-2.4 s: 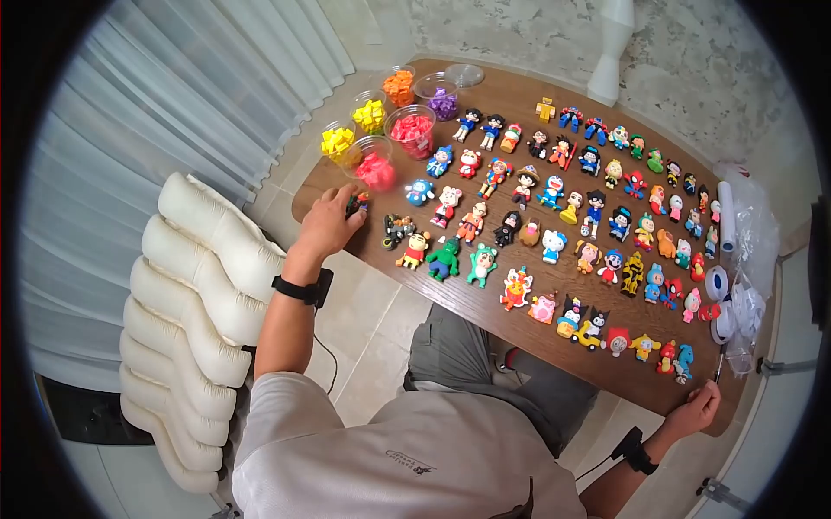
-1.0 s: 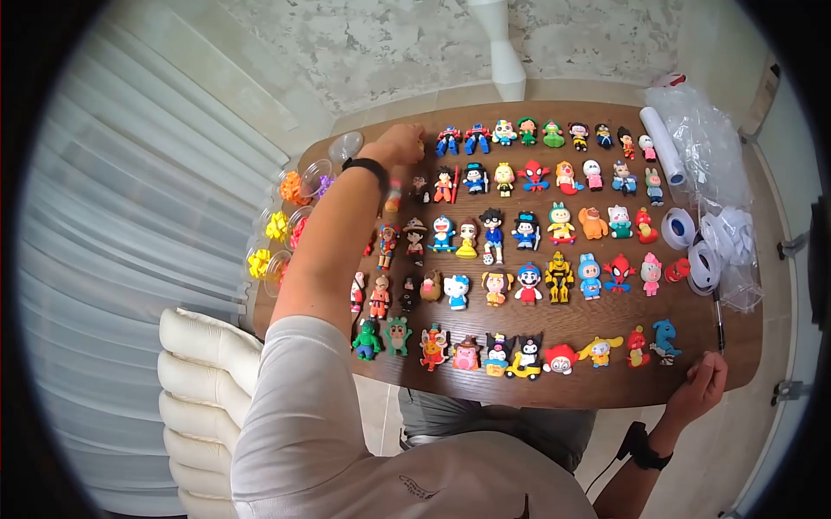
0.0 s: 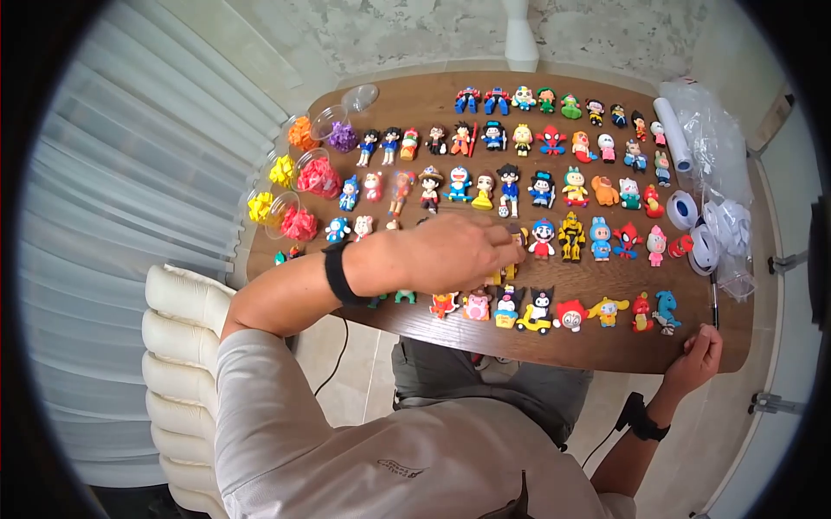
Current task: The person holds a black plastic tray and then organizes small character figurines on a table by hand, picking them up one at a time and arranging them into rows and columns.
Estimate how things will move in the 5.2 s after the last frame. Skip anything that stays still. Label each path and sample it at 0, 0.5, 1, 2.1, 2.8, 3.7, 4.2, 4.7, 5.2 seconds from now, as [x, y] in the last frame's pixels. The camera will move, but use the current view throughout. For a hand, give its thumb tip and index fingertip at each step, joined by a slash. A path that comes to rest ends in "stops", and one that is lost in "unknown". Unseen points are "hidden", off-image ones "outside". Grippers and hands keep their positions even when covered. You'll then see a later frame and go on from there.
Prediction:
yellow blocky figurine: [504, 272] [492, 273] [492, 273] [492, 273] [496, 268] [474, 88] [469, 103] [476, 94] [476, 94]
blue and red robot figurine: [467, 99] [472, 95] [432, 99] hidden [409, 104] stops
blue and red robot figurine: [496, 99] [496, 99] [496, 99] [449, 95] [439, 99] stops
left hand: [489, 268]/[516, 247] [463, 106]/[454, 100] [415, 104]/[412, 103] [441, 98]/[430, 97] [466, 274]/[475, 250] [474, 98]/[457, 92] [475, 90]/[456, 83] [271, 253]/[266, 245] [275, 279]/[270, 255]

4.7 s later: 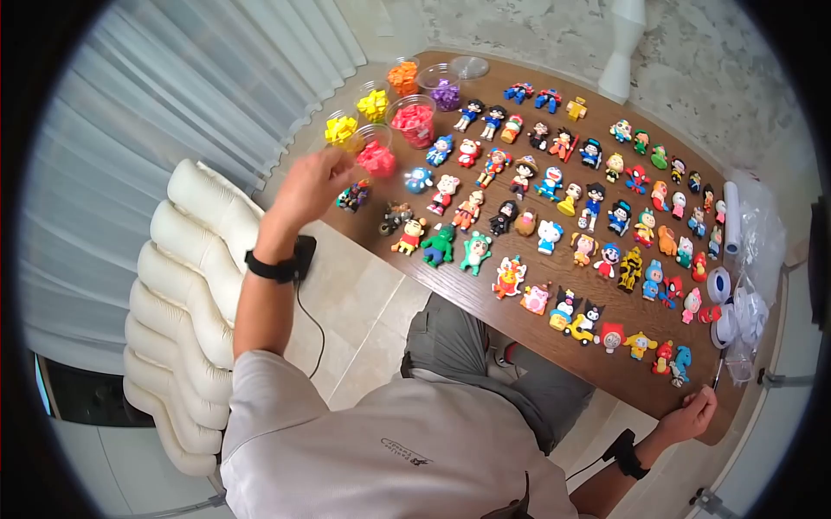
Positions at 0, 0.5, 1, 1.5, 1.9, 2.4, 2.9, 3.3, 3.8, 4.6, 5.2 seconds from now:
yellow blocky figurine: [576, 109] [576, 109] [576, 109] [576, 109] [576, 109] [576, 109] [576, 109] [576, 109] [594, 114] [596, 115] [600, 119]
black and red robot figurine: [358, 193] [358, 193] [360, 193] [365, 188] [409, 156] [586, 96] [609, 116] [583, 99] hidden hidden hidden
left hand: [351, 175]/[348, 165] [332, 205]/[336, 179] [355, 207]/[350, 181] [369, 205]/[359, 181] [411, 179]/[404, 145] [587, 110]/[568, 103] [608, 120]/[590, 114] [583, 108]/[566, 99] [601, 115]/[604, 98] [592, 122]/[608, 111] [593, 126]/[611, 107]

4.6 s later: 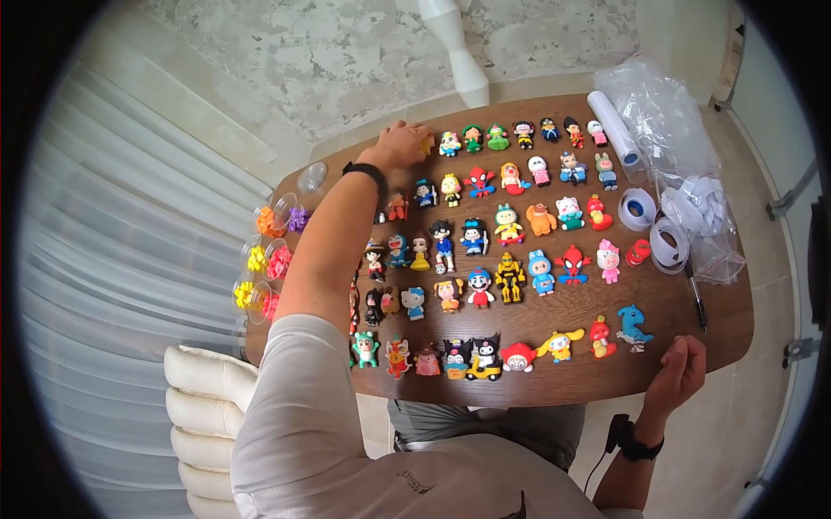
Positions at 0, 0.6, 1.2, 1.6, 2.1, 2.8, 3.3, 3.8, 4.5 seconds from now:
blue and red robot figurine: [348, 180] [348, 180] [348, 180] [348, 180] [348, 180] [348, 180] [352, 168] [340, 179] [315, 202]
left hand: [418, 158]/[430, 134] [421, 161]/[430, 129] [425, 130]/[420, 109] [373, 169]/[374, 145] [377, 175]/[383, 141] [371, 159]/[368, 131] [352, 186]/[351, 159] [376, 176]/[378, 149] [326, 191]/[328, 161]

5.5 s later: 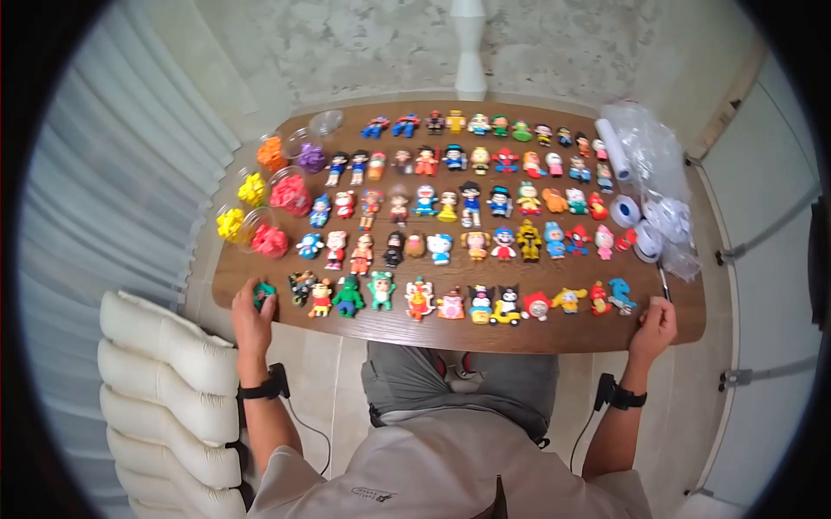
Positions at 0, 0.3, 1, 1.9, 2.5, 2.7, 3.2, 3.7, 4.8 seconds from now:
blue and red robot figurine: [375, 127] [375, 127] [375, 127] [378, 124] [369, 121] hidden hidden hidden [357, 128]
blue and red robot figurine: [405, 125] [405, 125] [405, 125] [405, 125] [405, 125] [411, 123] hidden hidden [381, 127]
teal-haired girl figurine: [264, 293] [258, 306] [517, 320] [590, 329] [585, 329] [584, 327] [582, 325] [580, 324] hidden
left hand: [271, 298]/[256, 281] [268, 305]/[254, 296] [504, 332]/[516, 299] [380, 121]/[375, 109] [374, 126]/[362, 116] [405, 124]/[396, 108] [414, 116]/[402, 101] [411, 127]/[407, 112] [591, 315]/[614, 302]
right hand: [656, 300]/[652, 301] [656, 300]/[651, 302] [632, 332]/[626, 318] [595, 330]/[599, 312] [590, 328]/[593, 311] [588, 326]/[592, 309] [585, 323]/[594, 307] [584, 323]/[593, 306] [591, 310]/[604, 297]

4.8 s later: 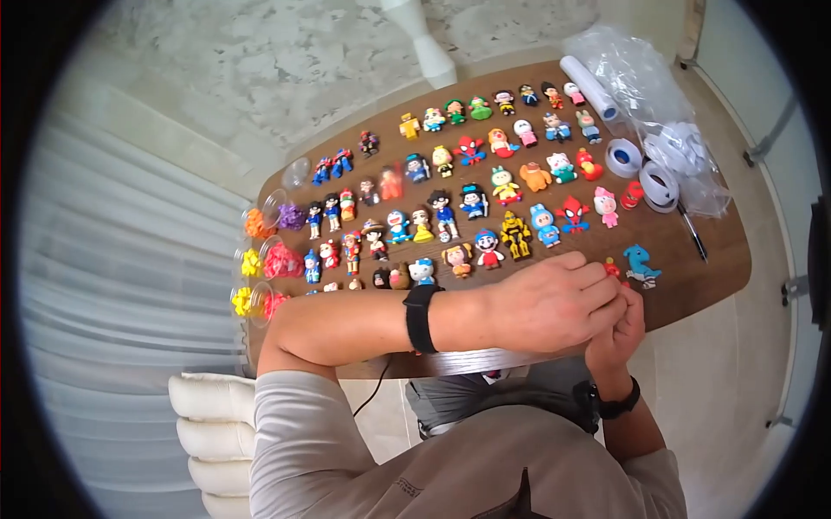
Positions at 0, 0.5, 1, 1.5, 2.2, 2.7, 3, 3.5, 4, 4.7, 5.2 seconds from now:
yellow blocky figurine: [409, 126] [409, 126] [409, 126] [409, 126] [409, 126] [409, 126] [409, 126] [409, 126] [409, 126] [410, 123] [387, 137]
teal-haired girl figurine: hidden [474, 129] [388, 131] stops
green Hulk figurine: [355, 343] [355, 343] [355, 343] [355, 343] [355, 343] [355, 343] [340, 338] [523, 324] [604, 309] stops
left hand: [587, 322]/[614, 301] [473, 150]/[473, 116] [387, 142]/[383, 121] [387, 137]/[383, 115] [351, 324]/[354, 286] [355, 367]/[347, 326] [346, 362]/[331, 318] [513, 364]/[544, 327] [580, 314]/[610, 277] [406, 142]/[410, 107] [378, 153]/[387, 112]
right hand: [597, 305]/[610, 284] [614, 308]/[611, 281] [608, 304]/[603, 291] [607, 301]/[604, 291] [610, 298]/[603, 289] [606, 298]/[600, 288] [603, 300]/[600, 290] [584, 327]/[586, 302] [597, 313]/[608, 278] [596, 313]/[604, 282] [601, 313]/[611, 280]

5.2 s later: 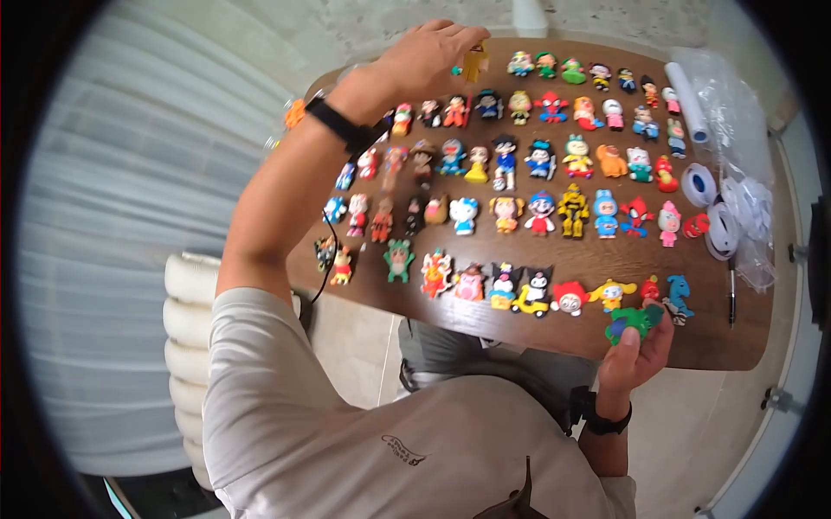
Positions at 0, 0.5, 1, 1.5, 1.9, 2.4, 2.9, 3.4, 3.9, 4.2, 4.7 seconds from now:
yellow blocky figurine: [474, 61] [366, 270] [368, 271] [371, 273] [371, 273] [371, 273] [371, 273] [371, 273] [371, 273] hidden hidden
green Hulk figurine: [632, 323] [629, 320] [617, 318] [562, 138] [504, 41] [501, 56] [498, 60] stops
white, blue and yellow figurine: [521, 62] [521, 62] [521, 62] [521, 62] [521, 62] [521, 62] [528, 63] [613, 248] [608, 314] [611, 302] [614, 304]
left hand: [459, 74]/[481, 36] [353, 286]/[363, 241] [470, 301]/[501, 261] [606, 338]/[647, 301] [505, 66]/[501, 32] [497, 74]/[498, 43] [526, 76]/[526, 52] [598, 244]/[634, 213] [526, 335]/[553, 298] [388, 289]/[399, 237] [382, 279]/[395, 241]
right hand: [631, 331]/[651, 302] [626, 325]/[645, 293] [611, 322]/[644, 285] [618, 326]/[664, 284] [631, 326]/[650, 295] [629, 323]/[642, 300] [629, 322]/[639, 302] [629, 329]/[636, 299] [600, 321]/[616, 287] stops

